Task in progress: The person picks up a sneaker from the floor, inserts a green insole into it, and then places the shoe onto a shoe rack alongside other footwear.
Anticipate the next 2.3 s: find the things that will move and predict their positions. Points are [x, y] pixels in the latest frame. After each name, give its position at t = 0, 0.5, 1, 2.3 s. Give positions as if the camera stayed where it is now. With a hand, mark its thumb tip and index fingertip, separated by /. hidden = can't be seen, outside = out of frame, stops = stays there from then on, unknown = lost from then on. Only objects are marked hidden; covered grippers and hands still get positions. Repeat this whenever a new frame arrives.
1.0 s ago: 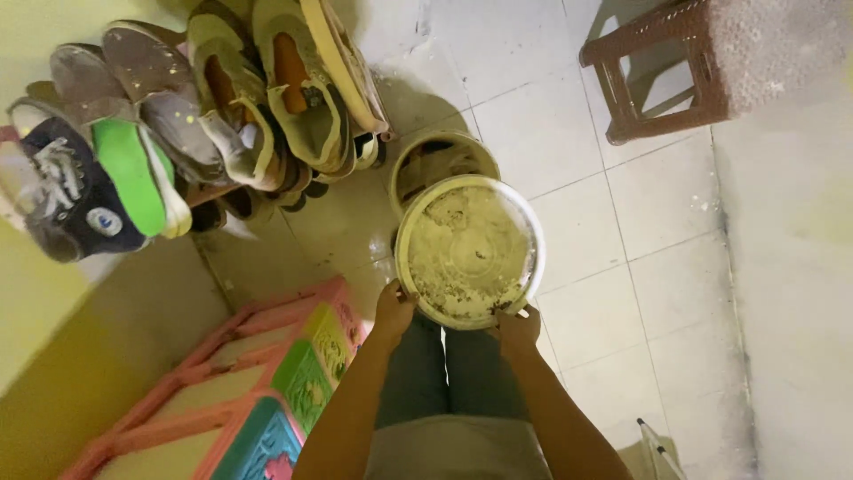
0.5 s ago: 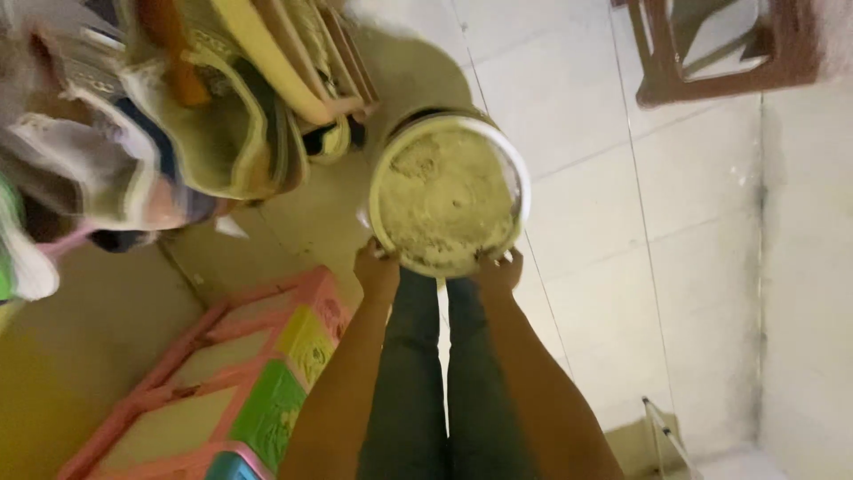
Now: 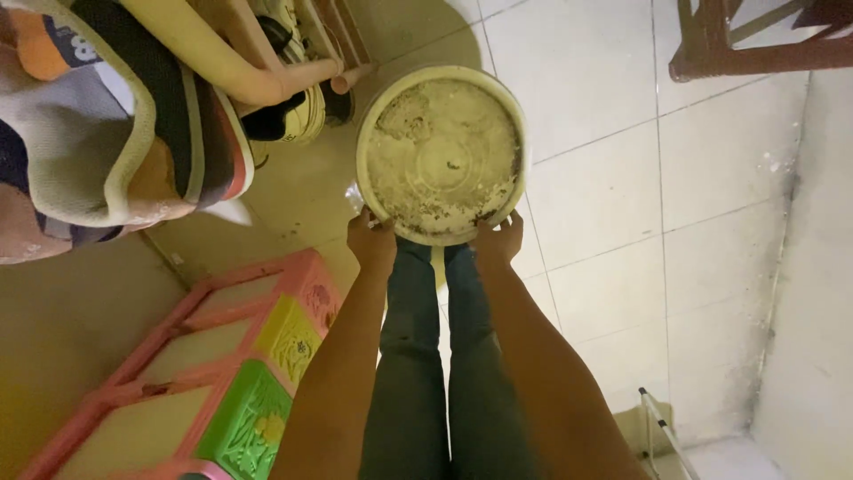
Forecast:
dirty round white bucket lid: [443, 156] [442, 150] [444, 140] [466, 184]
left hand: [390, 218]/[377, 204] [385, 206]/[360, 186] [390, 187]/[367, 133] [389, 200]/[382, 202]
right hand: [480, 223]/[506, 207] [493, 203]/[519, 186] [485, 160]/[522, 111] [550, 169]/[545, 192]

